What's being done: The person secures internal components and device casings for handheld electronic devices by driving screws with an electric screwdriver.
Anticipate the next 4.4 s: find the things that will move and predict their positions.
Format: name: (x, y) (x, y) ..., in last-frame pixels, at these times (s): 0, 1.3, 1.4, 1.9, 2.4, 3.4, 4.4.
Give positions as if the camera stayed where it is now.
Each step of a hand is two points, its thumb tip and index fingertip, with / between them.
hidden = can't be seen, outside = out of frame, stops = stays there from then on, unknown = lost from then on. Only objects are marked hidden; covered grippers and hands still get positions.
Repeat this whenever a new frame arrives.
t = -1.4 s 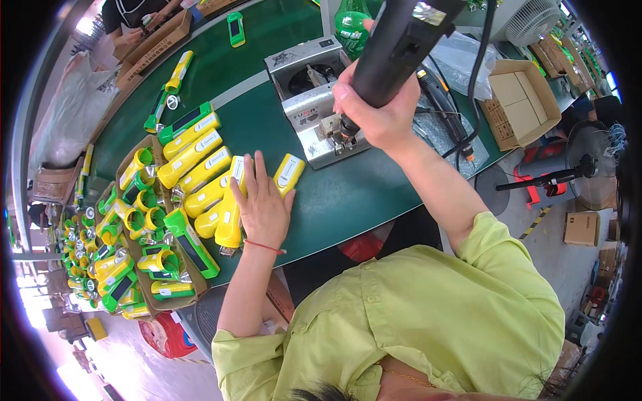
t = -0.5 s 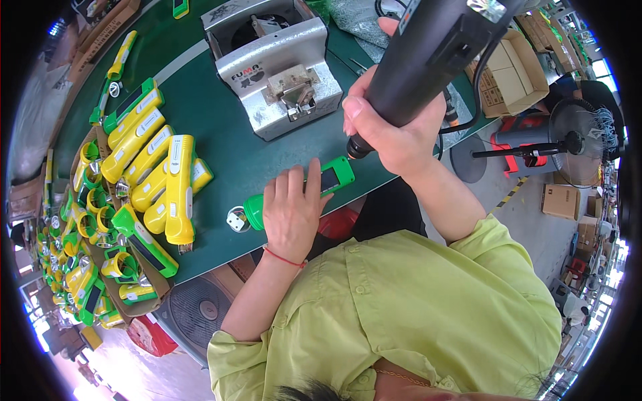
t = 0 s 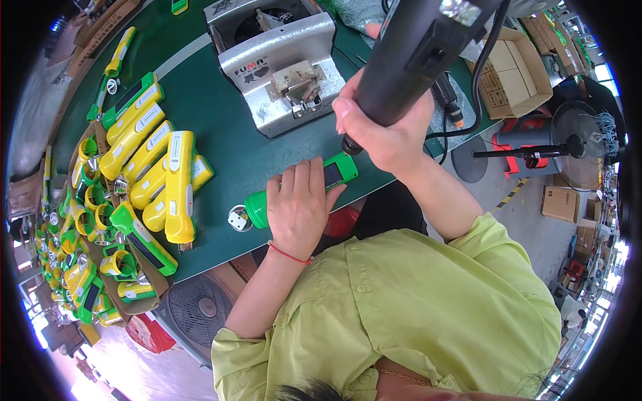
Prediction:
black electric screwdriver: (411, 58) outside outside (435, 12) (449, 55) (318, 56) (433, 10)
green and yellow flashlight: (301, 190) (289, 172) (291, 171) (286, 171) (286, 173) (310, 163) (319, 152)
left hand: (338, 188)/(316, 160) (289, 200)/(258, 163) (279, 203)/(249, 169) (318, 162)/(301, 137) (308, 175)/(302, 173) (301, 186)/(271, 165) (298, 182)/(287, 151)
right hand: (334, 109)/(363, 56) (307, 28)/(308, 12) (311, 23)/(315, 21) (323, 56)/(337, 54) (308, 124)/(322, 116) (238, 134)/(251, 97) (358, 25)/(361, 23)

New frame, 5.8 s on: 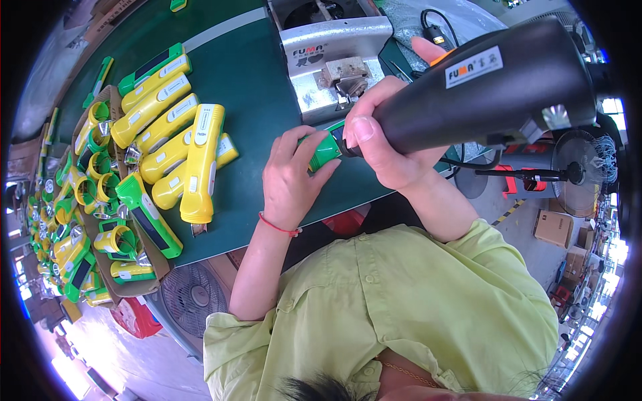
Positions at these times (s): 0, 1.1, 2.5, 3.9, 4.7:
black electric screwdriver: (471, 95) (468, 26) (447, 91) (463, 14) (428, 39)
green and yellow flashlight: (346, 140) (324, 146) (332, 144) outside outside
green and yellow flashlight: (202, 163) (202, 163) (202, 163) (282, 181) (298, 175)
left hand: (330, 163)/(323, 135) (332, 164)/(319, 130) (322, 167)/(321, 127) (319, 182)/(302, 163) unknown
right hand: (353, 120)/(417, 37) (382, 35)/outside (374, 118)/(389, 101) (369, 30)/outside (368, 72)/(395, 25)

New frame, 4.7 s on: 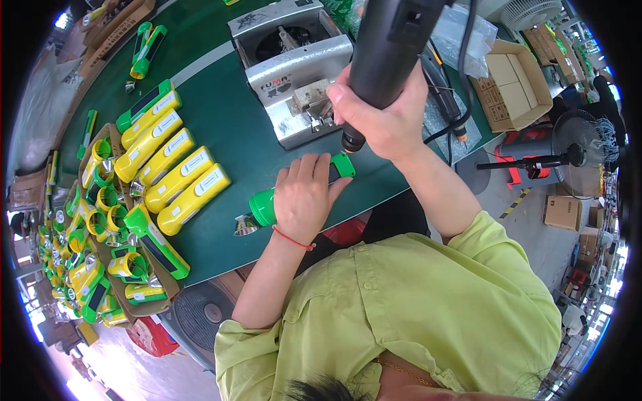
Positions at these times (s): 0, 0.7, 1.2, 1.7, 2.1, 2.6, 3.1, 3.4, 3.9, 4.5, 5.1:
black electric screwdriver: (386, 52) (391, 61) (408, 61) (419, 64) (422, 65) (421, 64) (460, 69) (455, 71) (462, 78) (466, 85) (429, 70)
green and yellow flashlight: (289, 196) (302, 190) stops
right hand: (330, 98)/(353, 44) (336, 96)/(360, 64) (339, 98)/(370, 54) (352, 96)/(394, 34) (350, 97)/(394, 32) (342, 104)/(378, 59) (379, 89)/(425, 29) (371, 95)/(418, 30) (364, 111)/(414, 33) (362, 111)/(423, 39) (336, 113)/(375, 69)

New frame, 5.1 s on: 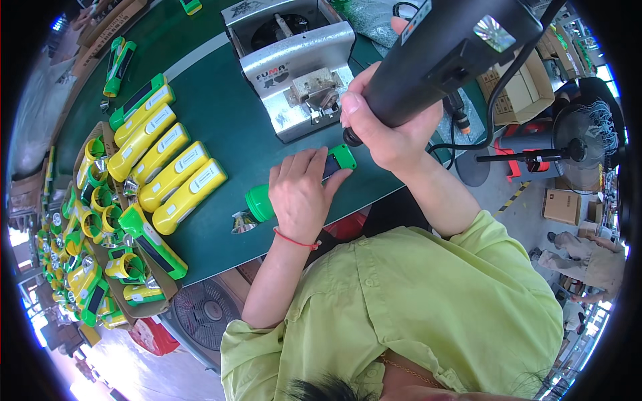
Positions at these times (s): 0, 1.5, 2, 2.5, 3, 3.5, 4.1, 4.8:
black electric screwdriver: (436, 58) (394, 69) (367, 66) (424, 22) (349, 29) (390, 53) (434, 56) (347, 26)
green and yellow flashlight: (301, 182) (301, 184) (307, 179) (336, 158) (352, 148) (351, 150) (351, 149) (342, 138)
left hand: (345, 172)/(323, 150) (345, 172)/(324, 155) (295, 200)/(283, 166) (313, 191)/(288, 157) (327, 179)/(309, 151) (334, 178)/(314, 149) (331, 179)/(314, 149) (320, 176)/(304, 142)
right hand: (338, 103)/(379, 56) (321, 124)/(348, 67) (322, 121)/(348, 65) (343, 36)/(349, 30) (305, 48)/(312, 37) (318, 99)/(346, 40) (343, 99)/(358, 81) (296, 60)/(301, 54)

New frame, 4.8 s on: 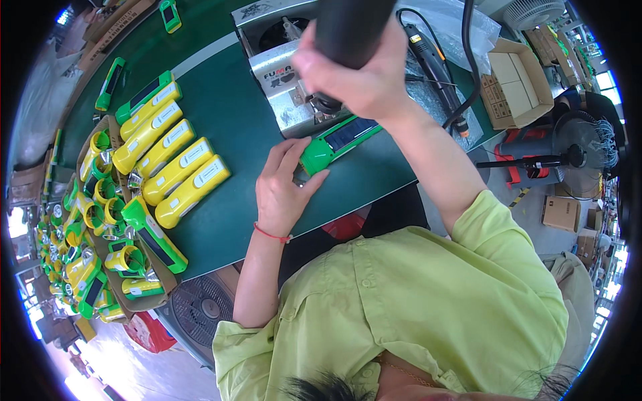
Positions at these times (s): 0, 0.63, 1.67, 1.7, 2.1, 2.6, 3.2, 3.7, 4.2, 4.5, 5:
black electric screwdriver: (351, 30) (434, 91) (345, 30) (334, 27) (460, 70) (434, 116) (427, 69) (538, 101) (464, 72) (456, 69) (451, 79)
green and yellow flashlight: (343, 139) (341, 141) (304, 159) (303, 157) (301, 160) (304, 158) (323, 192) (274, 195) (174, 145) (153, 98) (171, 29)
left hand: (322, 175)/(307, 142) (324, 172)/(310, 139) (324, 169)/(311, 138) (324, 168)/(311, 138) (317, 169)/(305, 140) (320, 169)/(308, 139) (285, 227)/(284, 183) (254, 230)/(238, 193) (155, 190)/(187, 170) (154, 147)/(182, 136) (148, 57)/(179, 58)
right hand: (303, 61)/(308, 55) (337, 129)/(349, 112) (299, 58)/(306, 52) (288, 63)/(295, 54) (376, 93)/(418, 33) (346, 134)/(372, 104) (389, 110)/(380, 37) (502, 133)/(493, 74) (412, 106)/(433, 37) (403, 100)/(425, 42) (400, 102)/(425, 50)

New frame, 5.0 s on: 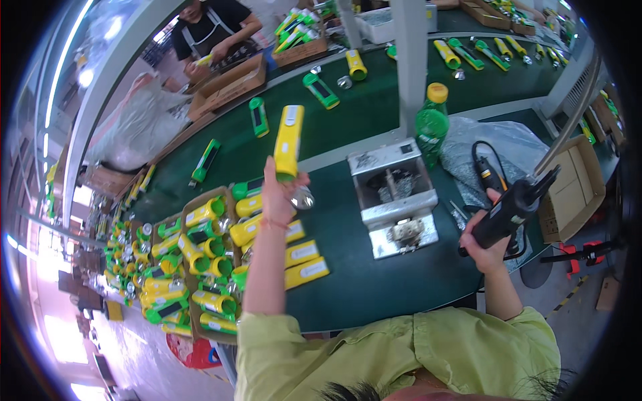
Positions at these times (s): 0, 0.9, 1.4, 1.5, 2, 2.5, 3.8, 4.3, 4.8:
black electric screwdriver: (505, 216) (511, 226) (513, 213) (502, 213) (453, 196) (447, 200) (492, 231) (462, 215) (506, 242)
green and yellow flashlight: (289, 142) (301, 118) stops
green and yellow flashlight: (356, 65) (328, 79) (372, 295) (377, 287) (377, 285) (381, 283) (382, 283) (386, 279) (387, 278)
left hand: (267, 157)/(292, 161) (297, 93)/(297, 92) (329, 300)/(336, 292) (336, 295)/(341, 287) (405, 282)/(395, 259) (409, 280)/(399, 261) (412, 279)/(404, 260) (395, 287)/(389, 263) (390, 284)/(384, 262)
right hand: (463, 237)/(489, 188) (462, 236)/(491, 195) (449, 252)/(475, 217) (444, 244)/(471, 215) (406, 217)/(412, 217) (410, 215)/(429, 178) (439, 241)/(459, 212) (408, 226)/(414, 229) (443, 252)/(469, 227)

